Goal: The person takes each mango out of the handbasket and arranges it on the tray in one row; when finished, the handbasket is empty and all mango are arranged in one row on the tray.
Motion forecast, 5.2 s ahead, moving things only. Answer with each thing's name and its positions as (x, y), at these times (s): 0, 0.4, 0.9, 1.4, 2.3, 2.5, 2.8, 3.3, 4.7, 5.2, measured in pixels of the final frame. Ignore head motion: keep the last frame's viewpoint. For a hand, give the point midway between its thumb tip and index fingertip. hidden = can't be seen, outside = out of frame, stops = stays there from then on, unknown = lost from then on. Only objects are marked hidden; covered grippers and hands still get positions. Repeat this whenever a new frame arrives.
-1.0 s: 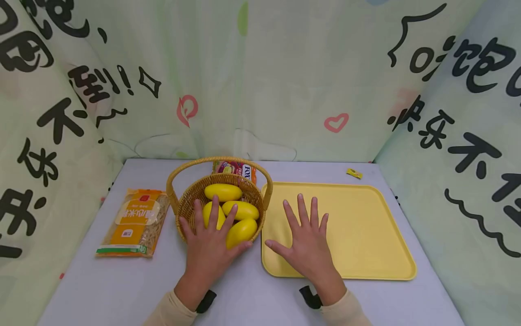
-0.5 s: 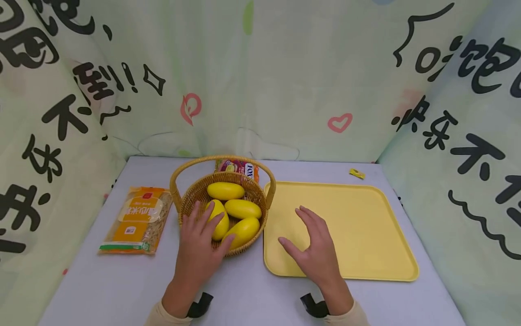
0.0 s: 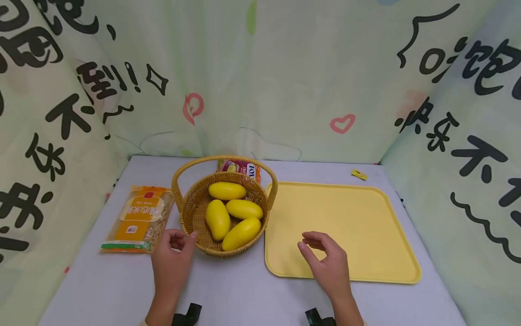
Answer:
yellow mango: (242, 234) (242, 234) (242, 234) (242, 234) (237, 232) (236, 233) (235, 232) (235, 232) (247, 212) (265, 217)
right hand: (307, 237) (307, 244) (291, 240) (264, 231) (239, 233) (238, 235) (238, 236) (237, 236) (251, 203) (270, 207)

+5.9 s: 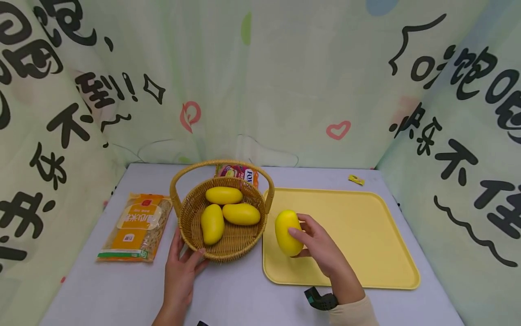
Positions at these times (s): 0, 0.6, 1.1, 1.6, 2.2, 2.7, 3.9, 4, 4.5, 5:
yellow mango: (289, 233) (299, 243) (292, 244) (291, 239) (285, 243) (285, 243) (273, 246) stops
right hand: (294, 221) (304, 230) (297, 231) (296, 228) (291, 232) (291, 232) (294, 229) (294, 228) (294, 220) (286, 214)

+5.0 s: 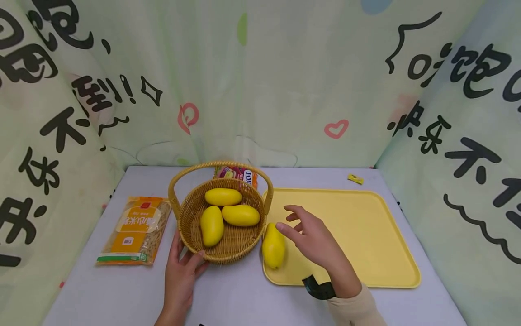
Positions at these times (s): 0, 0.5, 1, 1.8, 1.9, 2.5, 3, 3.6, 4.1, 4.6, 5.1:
yellow mango: (241, 216) (241, 216) (241, 216) (237, 215) (237, 215) (238, 220) (238, 221) (238, 220) (233, 217) (238, 215) (254, 226)
right hand: (286, 215) (261, 221) (247, 224) (233, 217) (232, 218) (237, 220) (236, 220) (233, 217) (230, 210) (237, 205) (255, 214)

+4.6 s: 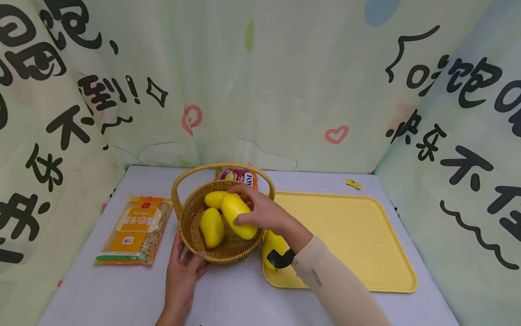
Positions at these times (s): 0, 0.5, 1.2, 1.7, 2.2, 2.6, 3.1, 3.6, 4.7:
yellow mango: (239, 216) (255, 227) (266, 236) (284, 236) (305, 238) (307, 246) (302, 250) stops
right hand: (238, 206) (257, 216) (271, 222) (292, 224) (309, 226) (306, 232) (302, 237) (300, 240) (307, 240)

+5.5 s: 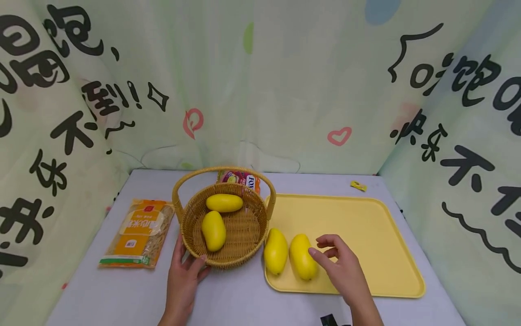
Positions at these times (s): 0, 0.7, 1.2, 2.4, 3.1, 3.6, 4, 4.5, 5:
yellow mango: (214, 231) (214, 231) (214, 231) (217, 234) (220, 238) (219, 236) (219, 228) (225, 226) (241, 231)
right hand: (317, 241) (255, 228) (229, 218) (215, 232) (218, 239) (217, 235) (218, 225) (227, 220) (242, 221)

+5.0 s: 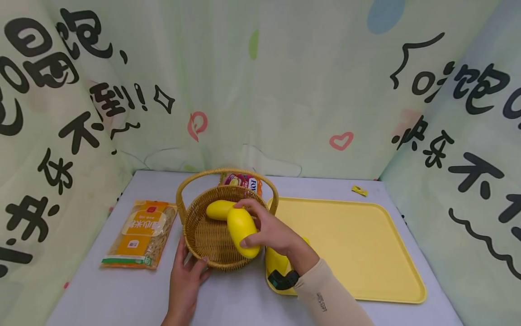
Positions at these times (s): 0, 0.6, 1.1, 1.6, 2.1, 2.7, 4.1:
yellow mango: (243, 233) (274, 240) (304, 249) (326, 257) (344, 263) (342, 260) (331, 263)
right hand: (244, 223) (277, 232) (306, 240) (328, 243) (344, 250) (340, 247) (327, 254)

